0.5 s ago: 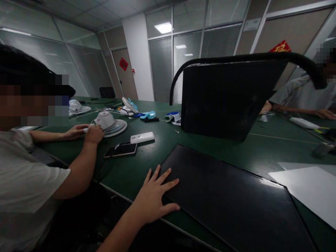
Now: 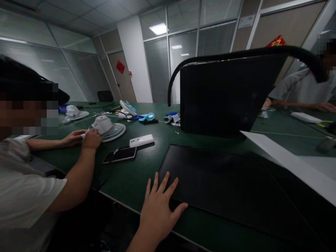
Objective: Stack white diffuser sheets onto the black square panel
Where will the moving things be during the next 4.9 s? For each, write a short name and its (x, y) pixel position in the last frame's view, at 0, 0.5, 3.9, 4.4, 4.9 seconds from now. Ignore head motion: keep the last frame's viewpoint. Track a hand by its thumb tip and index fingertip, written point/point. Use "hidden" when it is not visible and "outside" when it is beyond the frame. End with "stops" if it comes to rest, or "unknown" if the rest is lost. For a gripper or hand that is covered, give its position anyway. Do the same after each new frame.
white diffuser sheet: (256, 184) (223, 180) (220, 182) (216, 181) (217, 180)
left hand: (184, 203)/(176, 177) (175, 196)/(165, 174) (168, 192)/(167, 174) (169, 195)/(172, 183) (167, 193)/(170, 183)

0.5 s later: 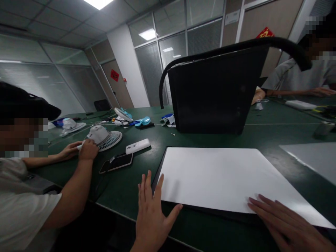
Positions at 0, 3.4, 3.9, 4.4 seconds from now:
left hand: (173, 200)/(161, 178) (165, 197)/(163, 178) (167, 199)/(169, 186) (165, 198)/(168, 186)

